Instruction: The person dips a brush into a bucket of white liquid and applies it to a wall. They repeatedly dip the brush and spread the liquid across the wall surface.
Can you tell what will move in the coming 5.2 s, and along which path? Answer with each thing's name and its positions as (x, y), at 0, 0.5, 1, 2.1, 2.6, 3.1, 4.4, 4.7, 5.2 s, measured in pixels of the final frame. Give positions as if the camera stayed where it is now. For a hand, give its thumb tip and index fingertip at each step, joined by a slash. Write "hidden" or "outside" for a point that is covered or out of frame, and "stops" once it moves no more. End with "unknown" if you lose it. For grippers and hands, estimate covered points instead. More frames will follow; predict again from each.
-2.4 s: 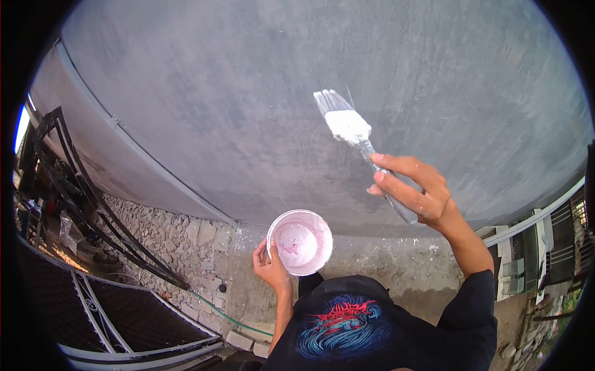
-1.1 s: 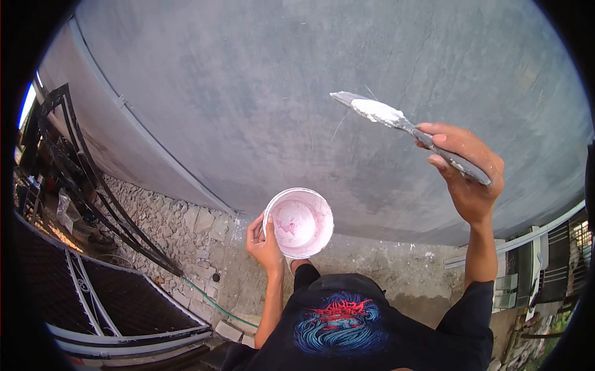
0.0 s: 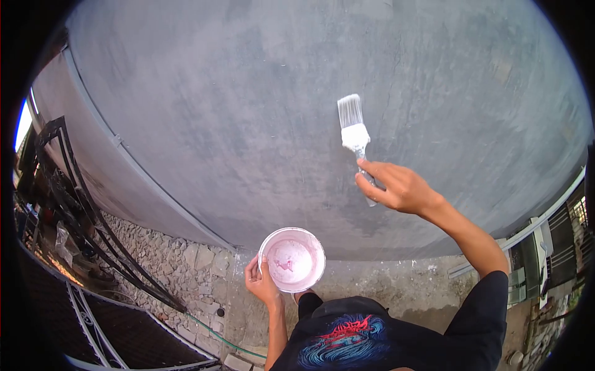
paint-covered brush: (357, 145) (413, 6) (345, 125) (330, 180) (333, 95) (324, 149) (330, 203) (333, 249) (319, 248)
small plastic paint bucket: (292, 260) (293, 259) (284, 264) (290, 254) (291, 255) (285, 256) (293, 242) (291, 230) (298, 225)
left hand: (263, 260)/(257, 257) (264, 259)/(259, 255) (256, 265)/(251, 262) (262, 255)/(257, 252) (264, 256)/(259, 253) (258, 257)/(253, 255) (268, 241)/(262, 239) (265, 232)/(257, 229) (279, 237)/(269, 233)
right hand: (370, 184)/(363, 177) (423, 45)/(416, 22) (362, 145)/(354, 136) (346, 207)/(337, 202) (346, 137)/(343, 126) (338, 174)/(332, 164) (343, 219)/(338, 204) (357, 263)/(345, 251) (343, 270)/(333, 258)

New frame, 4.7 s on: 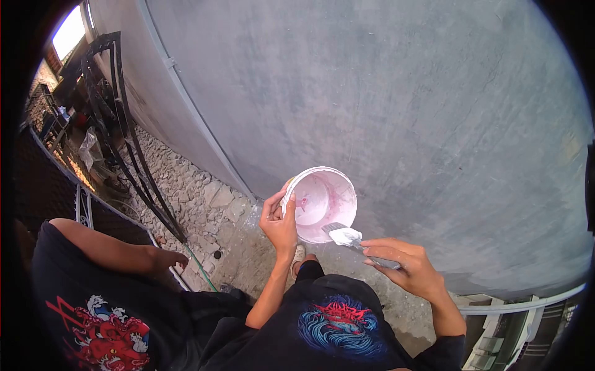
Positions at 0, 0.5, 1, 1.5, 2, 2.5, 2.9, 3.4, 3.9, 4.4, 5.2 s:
paint-covered brush: (355, 243) (341, 236) (347, 240) (364, 255) (369, 272) (349, 262) (355, 219) (365, 31) (336, 203) (345, 18) (341, 100)
small plastic paint bucket: (319, 205) (329, 203) (334, 207) (344, 229) (337, 238) (309, 234) (268, 244) hidden hidden hidden hidden
left hand: (292, 198)/(285, 190) (304, 208)/(296, 200) (312, 218)/(302, 210) (316, 217)/(311, 209) (317, 226)/(314, 219) (283, 226)/(279, 222) (250, 251)/(242, 245) unknown
right hand: (372, 268)/(367, 251) (354, 267)/(350, 252) (353, 269)/(354, 254) (375, 269)/(376, 262) (393, 287)/(393, 283) (355, 283)/(354, 279) (359, 246)/(352, 246) (364, 72)/(355, 79) (332, 213)/(327, 217) (341, 54)/(340, 67) (336, 121)/(334, 128)

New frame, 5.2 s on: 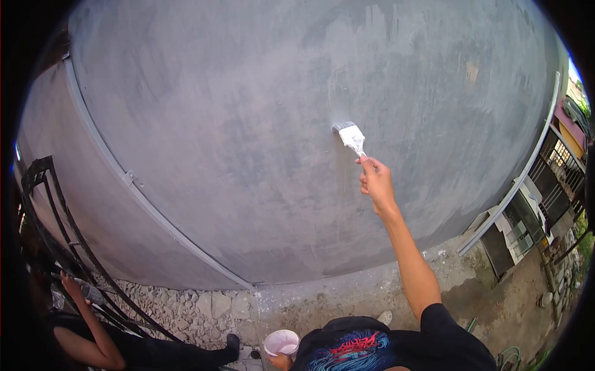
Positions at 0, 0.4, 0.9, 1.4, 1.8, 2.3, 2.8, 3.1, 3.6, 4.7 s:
paint-covered brush: (354, 142) (344, 189) (347, 116) (339, 205) (332, 119) (338, 204) (357, 145) (358, 220) (385, 162) (411, 199)
small plastic paint bucket: hidden hidden hidden hidden hidden hidden hidden hidden (299, 320) (322, 271)
right hand: (362, 156)/(356, 163) (350, 204)/(346, 213) (358, 131)/(349, 139) (343, 218)/(341, 224) (341, 138)/(333, 148) (342, 216)/(340, 224) (362, 173)/(355, 183) (359, 230)/(357, 238) (388, 185)/(380, 192) (413, 209)/(409, 216)

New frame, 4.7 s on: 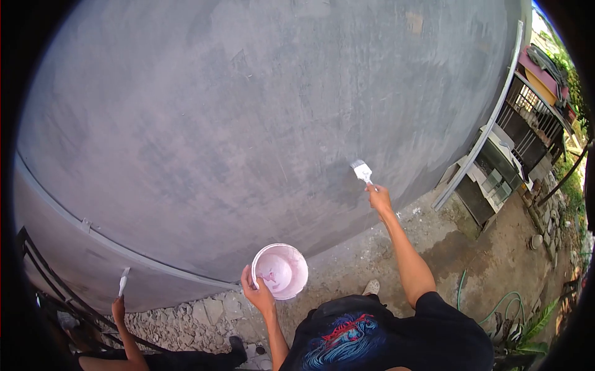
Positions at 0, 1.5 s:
paint-covered brush: (363, 173) (325, 267)
small plastic paint bucket: (280, 271) (285, 253)
left hand: (257, 279)/(246, 267) (262, 259)/(253, 254)
right hand: (367, 183)/(365, 191) (345, 277)/(340, 269)

